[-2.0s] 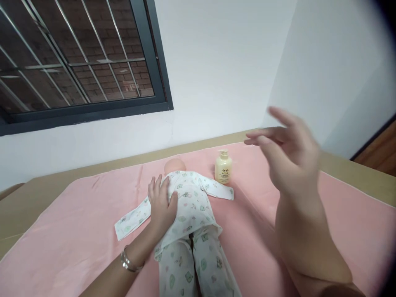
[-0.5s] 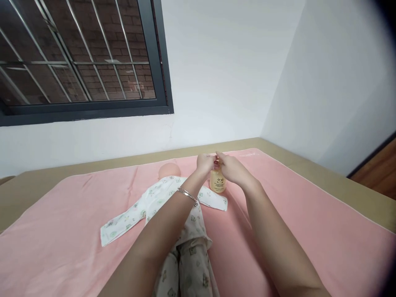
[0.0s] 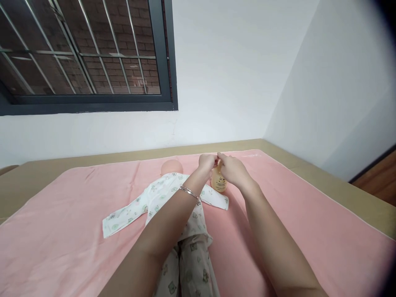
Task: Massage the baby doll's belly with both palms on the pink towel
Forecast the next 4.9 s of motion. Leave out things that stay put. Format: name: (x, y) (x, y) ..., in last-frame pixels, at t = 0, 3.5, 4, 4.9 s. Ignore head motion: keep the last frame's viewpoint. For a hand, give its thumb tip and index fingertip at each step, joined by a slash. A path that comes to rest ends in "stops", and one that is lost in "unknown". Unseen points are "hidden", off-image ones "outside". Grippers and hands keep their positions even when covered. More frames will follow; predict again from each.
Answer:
baby doll in white patterned pajamas: (179, 212) (179, 212) (176, 216) (176, 220)
left hand: (220, 159)/(217, 157) (168, 209)/(178, 194) (158, 174)/(163, 171) (150, 181)/(157, 175)
right hand: (225, 164)/(216, 157) (144, 235)/(133, 201) (156, 205)/(151, 192) (158, 215)/(155, 198)

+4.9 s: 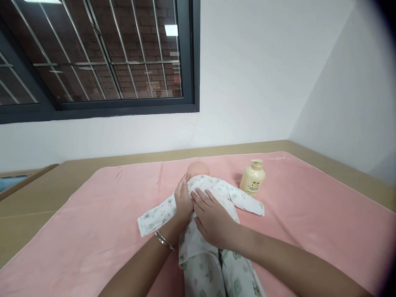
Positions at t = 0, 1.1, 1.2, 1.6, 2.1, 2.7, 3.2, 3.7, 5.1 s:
left hand: (184, 181)/(188, 174) (191, 185)/(191, 177) (191, 186)/(191, 177) (196, 190)/(196, 180) (202, 191)/(199, 181) (200, 191)/(201, 182) (198, 191)/(200, 182) (207, 201)/(209, 190) (201, 193)/(200, 183)
right hand: (195, 215)/(190, 197) (198, 205)/(188, 197) (202, 195)/(194, 184) (203, 212)/(200, 193) (207, 196)/(207, 184) (208, 195)/(205, 185) (208, 188)/(205, 179) (210, 187)/(205, 178) (207, 194)/(205, 182)

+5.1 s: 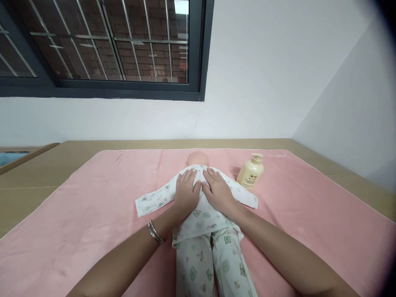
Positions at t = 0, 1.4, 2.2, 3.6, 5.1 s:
left hand: (198, 181)/(198, 172) (202, 185)/(204, 179) (200, 184)/(199, 174) (204, 191)/(201, 180) (198, 183)/(199, 173)

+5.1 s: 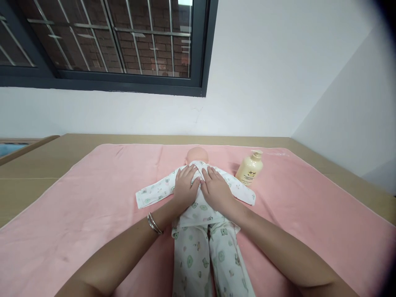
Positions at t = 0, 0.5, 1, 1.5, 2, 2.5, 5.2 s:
left hand: (197, 177)/(199, 168) (197, 178)/(198, 168) (194, 177)/(196, 169) (194, 176)/(195, 168) (196, 177)/(197, 167) (251, 217)/(250, 198) (213, 186)/(221, 180)
right hand: (202, 181)/(203, 169) (205, 176)/(207, 164) (201, 179)/(196, 167) (204, 175)/(203, 161) (207, 173)/(207, 161) (269, 158)/(263, 141) unknown

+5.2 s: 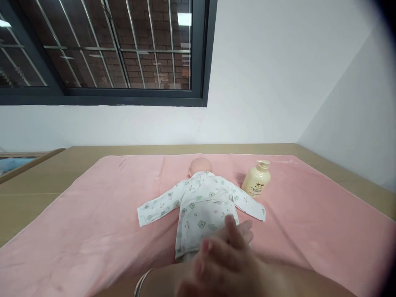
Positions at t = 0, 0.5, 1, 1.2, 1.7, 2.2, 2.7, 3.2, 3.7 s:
left hand: (221, 207)/(228, 197) (191, 194)/(216, 197) (228, 221)/(237, 205) (200, 181)/(202, 173) (196, 186)/(196, 176) (192, 185)/(195, 177) (195, 185)/(197, 176) (197, 187)/(200, 178) (199, 190)/(202, 182)

